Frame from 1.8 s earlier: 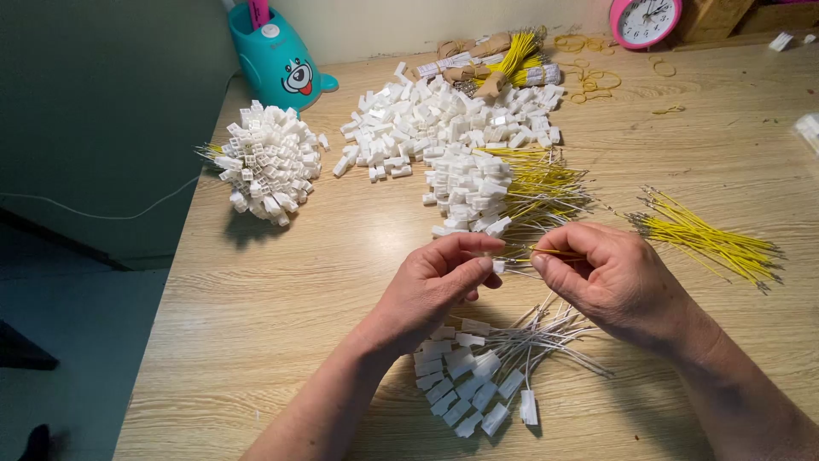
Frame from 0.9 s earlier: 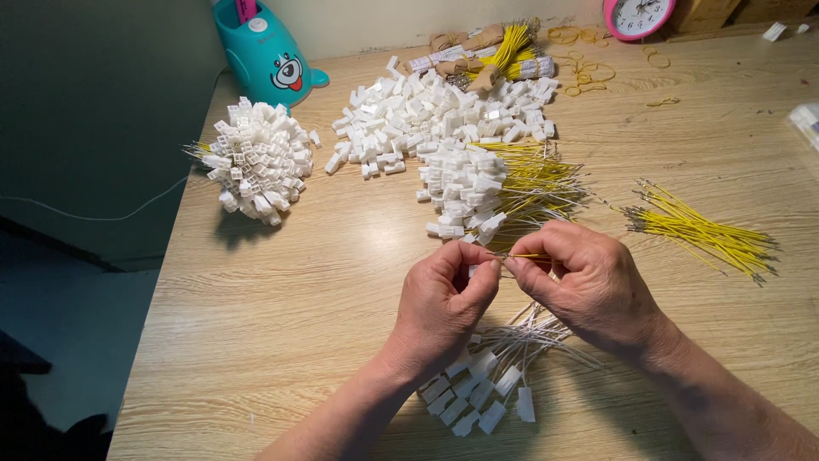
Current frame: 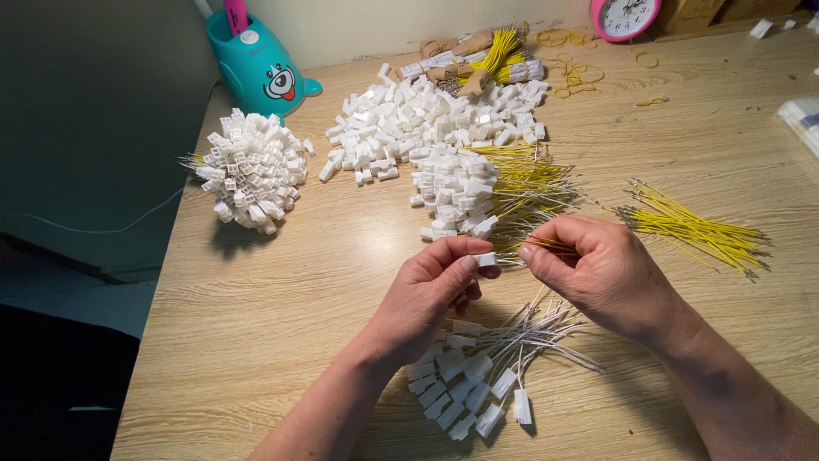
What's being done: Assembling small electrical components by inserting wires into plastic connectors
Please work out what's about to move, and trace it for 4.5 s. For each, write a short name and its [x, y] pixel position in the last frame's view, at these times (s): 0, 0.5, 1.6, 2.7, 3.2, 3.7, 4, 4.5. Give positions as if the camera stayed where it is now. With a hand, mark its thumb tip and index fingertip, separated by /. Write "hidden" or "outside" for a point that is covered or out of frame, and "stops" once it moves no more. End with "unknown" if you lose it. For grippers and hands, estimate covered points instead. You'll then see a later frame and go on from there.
white plastic connector with white wire: [485, 259] [489, 262] [490, 264] [458, 251] [472, 297] [472, 297] [470, 288] [467, 276]
few yellow wires with metal terminals: [548, 245] [537, 251] [528, 253] [553, 208] [507, 254] [522, 250] [531, 244] [512, 259]
left hand: [477, 259]/[489, 253] [482, 265]/[490, 254] [488, 263]/[488, 247] [458, 258]/[452, 245] [474, 254]/[476, 255] [475, 254]/[474, 268] [492, 293]/[468, 270] [459, 275]/[444, 259]
right hand: [525, 253]/[530, 265] [518, 260]/[520, 269] [511, 260]/[508, 264] [556, 219]/[544, 212] [511, 262]/[504, 265] [503, 264]/[504, 257] [515, 251]/[517, 254] [507, 263]/[503, 263]

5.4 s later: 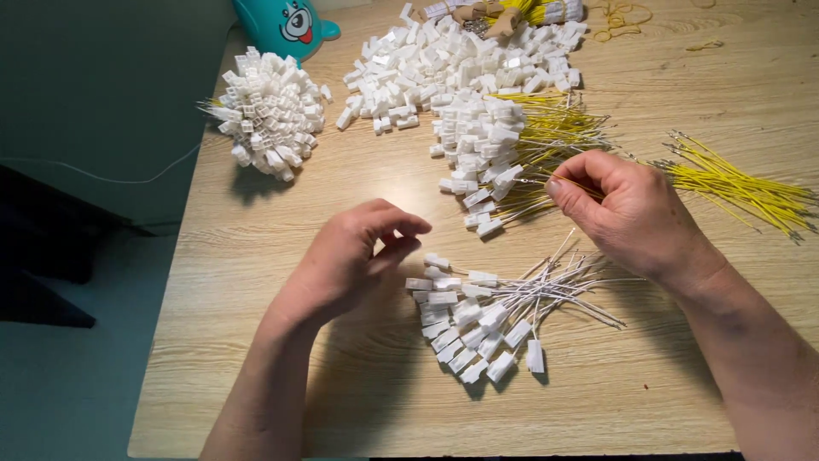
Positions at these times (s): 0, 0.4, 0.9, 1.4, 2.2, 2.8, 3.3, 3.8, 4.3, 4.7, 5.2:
white plastic connector with white wire: [436, 261] [436, 261] [436, 267] [432, 281] [456, 282] [415, 193] [492, 221] [482, 217] [484, 217] [484, 216] [489, 220]
few yellow wires with metal terminals: [563, 184] [549, 186] [502, 244] [504, 244] [511, 249] [595, 159] [554, 202] [547, 203] [550, 202] [550, 203] [542, 211]
left hand: [414, 247]/[427, 234] [419, 253]/[440, 245] [431, 262]/[439, 258] [452, 294]/[453, 286] [451, 294]/[467, 279] [414, 189]/[414, 174] [488, 227]/[491, 210] [475, 217]/[482, 201] stops
right hand: [554, 188]/[555, 193] [548, 190]/[549, 197] [502, 258]/[504, 272] [507, 256]/[515, 272] [504, 259]/[515, 273] [595, 155]/[588, 160] [536, 212]/[532, 208] [530, 213]/[530, 212] [532, 212]/[530, 209] [530, 215]/[531, 211] [523, 220]/[524, 217]

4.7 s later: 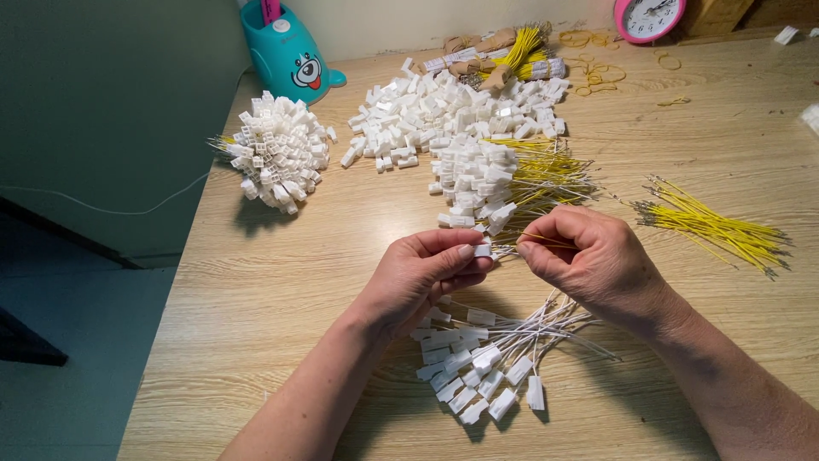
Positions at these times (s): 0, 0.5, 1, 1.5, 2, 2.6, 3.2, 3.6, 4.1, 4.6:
white plastic connector with white wire: [481, 250] [486, 254] [491, 259] [492, 262] [485, 258] [485, 259] [485, 259] [485, 259] hidden hidden
white plastic connector with white wire: hidden hidden hidden hidden hidden [432, 296] [423, 258] [385, 198] [466, 231] [471, 243]
few yellow wires with metal terminals: [543, 238] [536, 245] [527, 251] [522, 248] [566, 184] [524, 234] [498, 287] [534, 250] [550, 229] [511, 249]
left hand: [470, 250]/[479, 237] [475, 252]/[483, 240] [483, 260]/[487, 246] [486, 263]/[489, 249] [482, 246]/[488, 236] [451, 307]/[452, 280] [421, 263]/[419, 262] [375, 197]/[381, 188] [462, 235]/[470, 222] [459, 229]/[474, 239]
right hand: [524, 249]/[525, 245] [518, 254]/[518, 251] [509, 258]/[508, 259] [506, 258]/[510, 259] [574, 190]/[567, 183] [528, 236]/[527, 240] [504, 295]/[508, 309] [539, 254]/[539, 266] [560, 239]/[557, 234] [514, 247]/[517, 246]

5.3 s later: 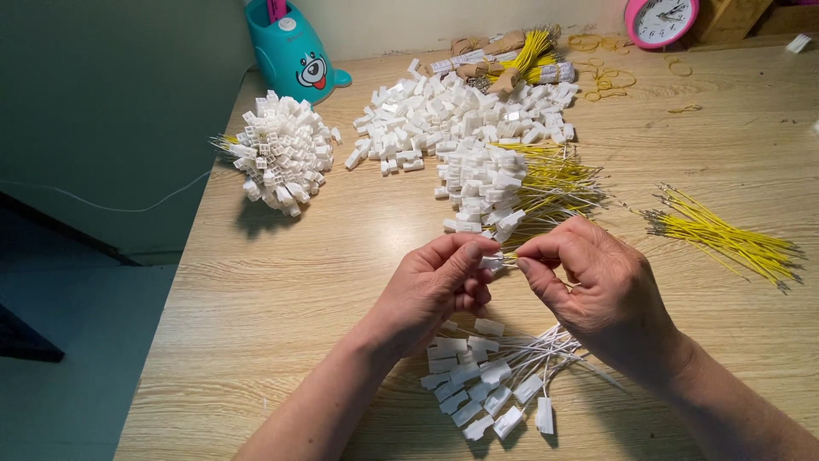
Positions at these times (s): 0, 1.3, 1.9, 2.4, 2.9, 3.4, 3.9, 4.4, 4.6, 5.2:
white plastic connector with white wire: [490, 261] [487, 257] [490, 259] [496, 266] [500, 268] [517, 237] [512, 247] [512, 247] [512, 247] hidden
white plastic connector with white wire: [489, 327] [489, 327] [489, 327] [489, 327] [489, 327] [489, 327] [492, 337] [513, 309] [531, 306] [479, 243]
few yellow wires with metal terminals: [516, 259] [523, 258] [522, 259] [515, 264] [514, 266] [552, 234] [555, 246] hidden hidden hidden
few yellow wires with metal terminals: hidden hidden hidden hidden hidden hidden hidden [683, 206] [681, 198] [763, 148]
left hand: [480, 246]/[497, 251] [474, 250]/[489, 250] [477, 254]/[489, 250] [484, 260]/[496, 253] [486, 265]/[497, 255] [495, 291]/[489, 274] [496, 332]/[494, 328] [526, 320]/[523, 319] [524, 315]/[522, 317] [467, 263]/[466, 247]
right hand: [521, 261]/[524, 260] [535, 255]/[535, 262] [532, 258]/[533, 263] [520, 265]/[521, 273] [516, 265]/[520, 272] [541, 231]/[539, 221] [602, 235]/[596, 224] [691, 199]/[699, 192] [686, 207]/[691, 204] [770, 157]/[778, 160]

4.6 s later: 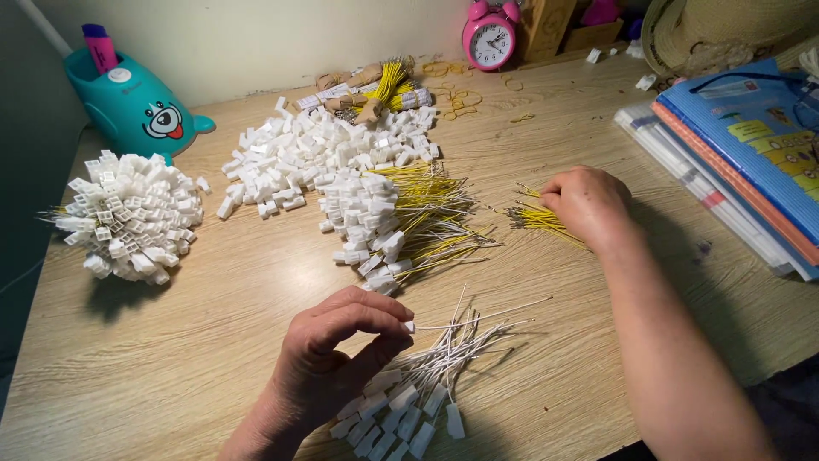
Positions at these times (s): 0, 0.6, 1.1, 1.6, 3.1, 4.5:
white plastic connector with white wire: [407, 327] [356, 275] [351, 277] [364, 270] [379, 289] [379, 289]
few yellow wires with metal terminals: [535, 193] [579, 144] [615, 120] [416, 271] [419, 273] [425, 271]
left hand: [406, 335]/[403, 339] [351, 296]/[347, 280] [351, 293]/[348, 271] [357, 277]/[371, 268] [370, 282]/[382, 280] [366, 286]/[380, 282]
right hand: [540, 200]/[543, 197] [585, 151]/[591, 153] [618, 129]/[614, 127] [413, 281]/[403, 281] [411, 284]/[407, 286] [410, 285]/[414, 287]

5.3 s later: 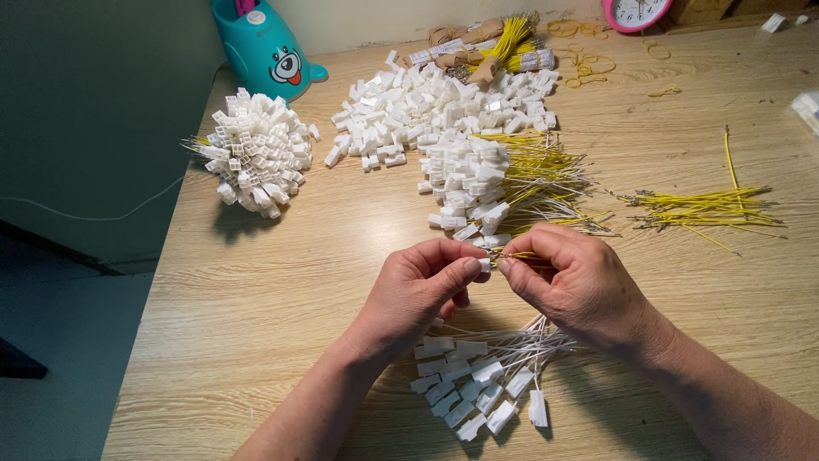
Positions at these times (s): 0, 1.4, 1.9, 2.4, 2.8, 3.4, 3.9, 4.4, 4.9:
white plastic connector with white wire: [482, 265] [479, 247] [478, 250] [470, 252] [479, 249] [479, 249] hidden hidden hidden
white plastic connector with white wire: hidden hidden hidden [434, 322] [434, 325] [436, 279] [443, 227] [462, 236] [466, 242]
few yellow wires with metal terminals: [522, 257] [507, 252] [500, 259] [505, 248] [533, 234] [509, 259] [648, 158] [529, 245] [565, 275]
left hand: [478, 262]/[487, 259] [482, 243]/[479, 227] [483, 247]/[482, 241] [478, 251]/[475, 243] [435, 332]/[442, 307] [440, 286]/[439, 287] [435, 228]/[440, 220] [453, 235]/[461, 230] [464, 246]/[473, 237]
right hand: [501, 267]/[502, 268] [506, 259]/[502, 269] [502, 255]/[498, 267] [513, 250]/[511, 254] [521, 244]/[522, 253] [509, 261]/[514, 285] [649, 153]/[645, 161] [517, 251]/[516, 251] [536, 263]/[537, 255]

